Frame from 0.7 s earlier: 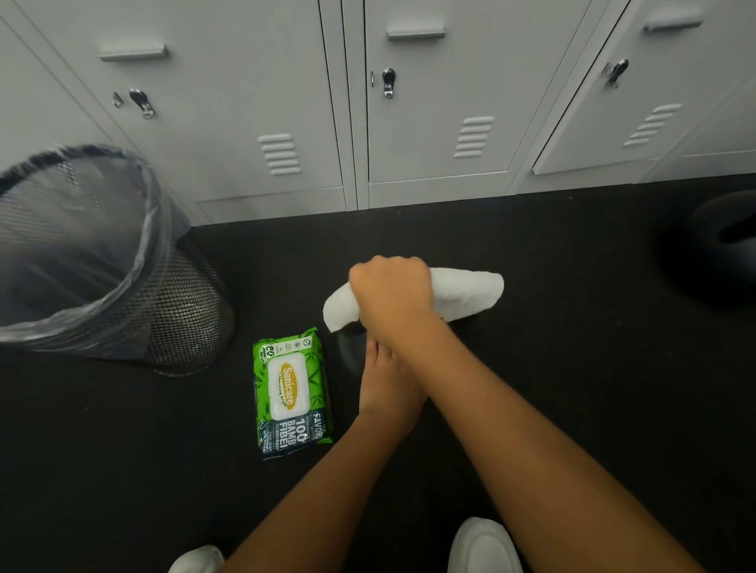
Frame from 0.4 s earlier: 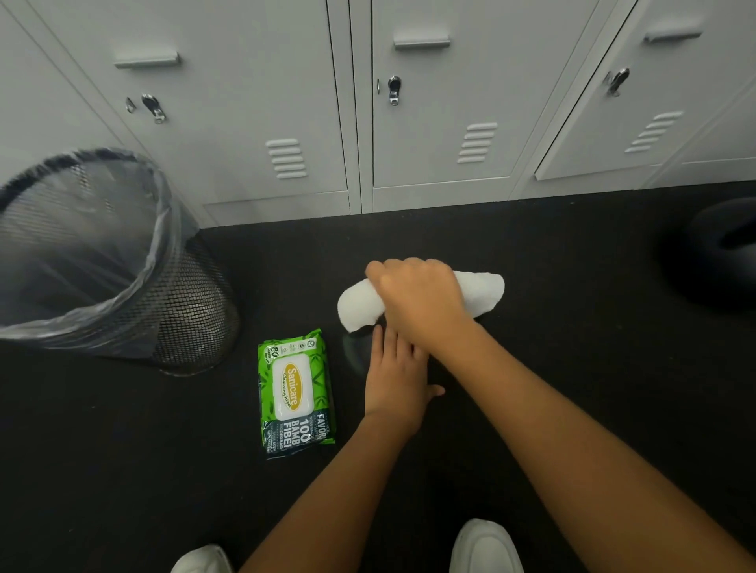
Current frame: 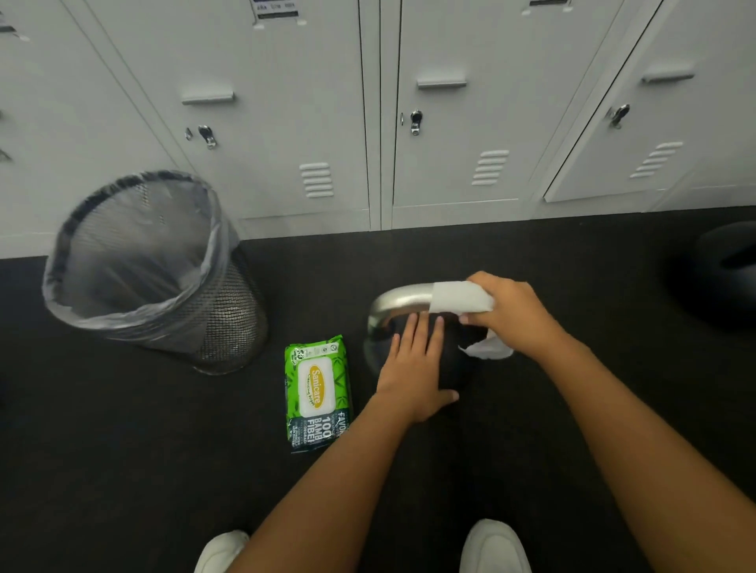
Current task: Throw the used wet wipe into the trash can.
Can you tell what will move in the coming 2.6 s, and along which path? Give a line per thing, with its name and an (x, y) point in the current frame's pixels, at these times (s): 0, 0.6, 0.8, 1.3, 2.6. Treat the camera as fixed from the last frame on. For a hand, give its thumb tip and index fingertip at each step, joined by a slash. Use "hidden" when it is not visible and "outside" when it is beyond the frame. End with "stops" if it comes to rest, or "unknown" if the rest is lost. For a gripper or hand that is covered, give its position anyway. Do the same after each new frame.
white wet wipe: (470, 305) (358, 255) (270, 237) (217, 214) (120, 218)
left hand: (457, 388)/(437, 313) (314, 218)/(375, 250) (219, 180)/(274, 190) (162, 190)/(166, 88) (127, 221)/(100, 227)
right hand: (466, 321)/(461, 291) (346, 249)/(339, 211) (239, 183)/(222, 170) (219, 214)/(193, 166) (282, 236)/(267, 235)

